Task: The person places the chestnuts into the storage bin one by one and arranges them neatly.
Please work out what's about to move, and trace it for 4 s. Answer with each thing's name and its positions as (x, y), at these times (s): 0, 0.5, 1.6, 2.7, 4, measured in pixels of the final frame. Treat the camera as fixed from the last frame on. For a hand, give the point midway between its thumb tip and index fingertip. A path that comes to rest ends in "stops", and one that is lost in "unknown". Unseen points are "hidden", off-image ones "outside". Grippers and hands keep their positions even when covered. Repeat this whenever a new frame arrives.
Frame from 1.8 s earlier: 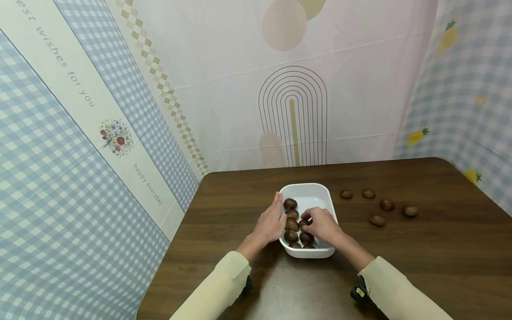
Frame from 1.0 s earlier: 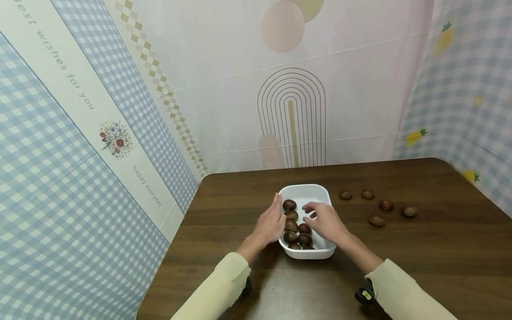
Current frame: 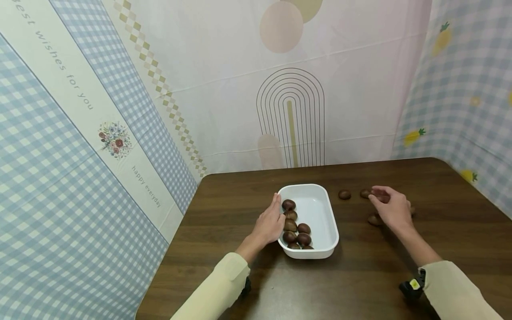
brown chestnut: (374, 220) (374, 220) (376, 219) (370, 219) (332, 200)
right hand: (372, 192) (376, 203) (373, 218) (365, 219) (332, 199)

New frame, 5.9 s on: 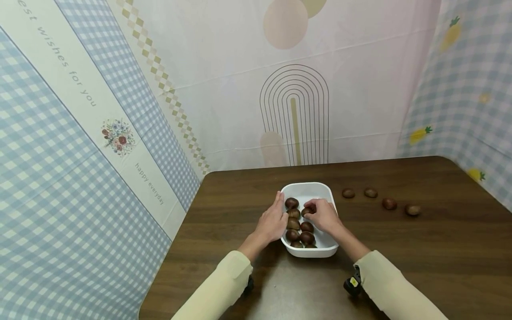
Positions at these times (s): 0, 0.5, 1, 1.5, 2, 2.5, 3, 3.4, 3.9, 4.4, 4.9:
brown chestnut: (413, 211) (413, 211) (413, 211) (413, 211) (413, 211) (413, 211) (413, 211) (413, 211) (415, 202) (408, 197) (379, 185)
right hand: (306, 211) (306, 213) (308, 204) (324, 188) (358, 178) (400, 179) (409, 190) (408, 195) (408, 200) (401, 194) (372, 185)

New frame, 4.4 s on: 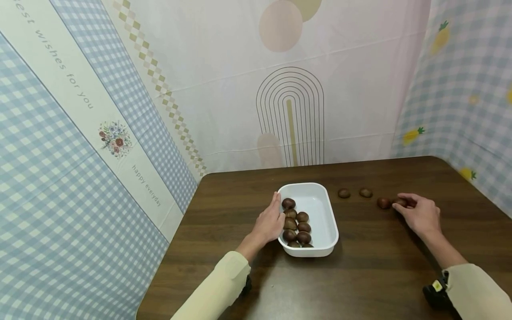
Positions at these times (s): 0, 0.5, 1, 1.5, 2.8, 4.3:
brown chestnut: (401, 203) (371, 190) (342, 190) (324, 191) (307, 192) (301, 208)
right hand: (396, 199) (367, 190) (340, 188) (323, 189) (305, 191) (302, 200)

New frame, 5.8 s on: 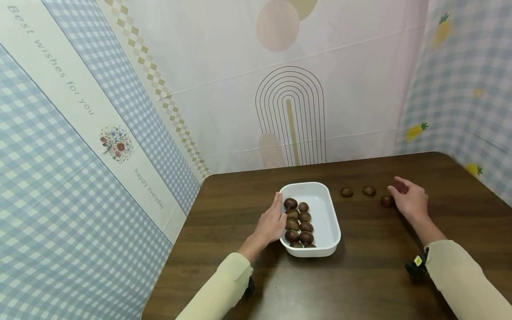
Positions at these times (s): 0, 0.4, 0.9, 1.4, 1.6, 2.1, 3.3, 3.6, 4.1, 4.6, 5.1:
dark reddish-brown chestnut: (387, 201) (388, 200) (389, 198) (389, 199) (389, 197) (376, 189) (328, 199) (322, 208) (320, 220) (317, 234) (317, 238)
right hand: (394, 181) (386, 191) (385, 197) (387, 197) (386, 195) (372, 186) (326, 200) (319, 208) (317, 220) (314, 236) (317, 240)

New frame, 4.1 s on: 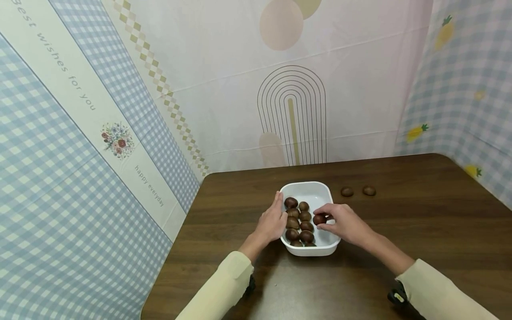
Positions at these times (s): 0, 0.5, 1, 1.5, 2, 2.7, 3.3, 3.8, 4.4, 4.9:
dark reddish-brown chestnut: (320, 220) (317, 234) (317, 238) (322, 243) (327, 244) stops
brown chestnut: (346, 192) (346, 192) (346, 192) (346, 192) (346, 192) (346, 192) (346, 192) (346, 192) (347, 195) (349, 206)
right hand: (317, 220) (315, 236) (317, 240) (319, 238) (319, 234) (324, 213) (351, 187) (350, 190) (347, 194) (347, 205)

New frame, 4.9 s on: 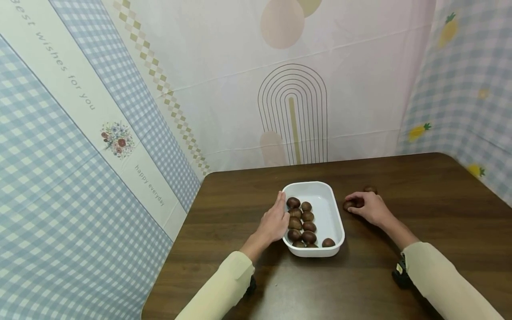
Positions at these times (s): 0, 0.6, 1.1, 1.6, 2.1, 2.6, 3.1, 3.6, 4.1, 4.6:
brown chestnut: (350, 204) (353, 208) (343, 197) (329, 201) (321, 212) (321, 219) (320, 228) (330, 233) stops
right hand: (348, 204) (351, 206) (342, 196) (329, 200) (321, 212) (321, 219) (319, 227) (322, 219) (333, 206) (331, 218)

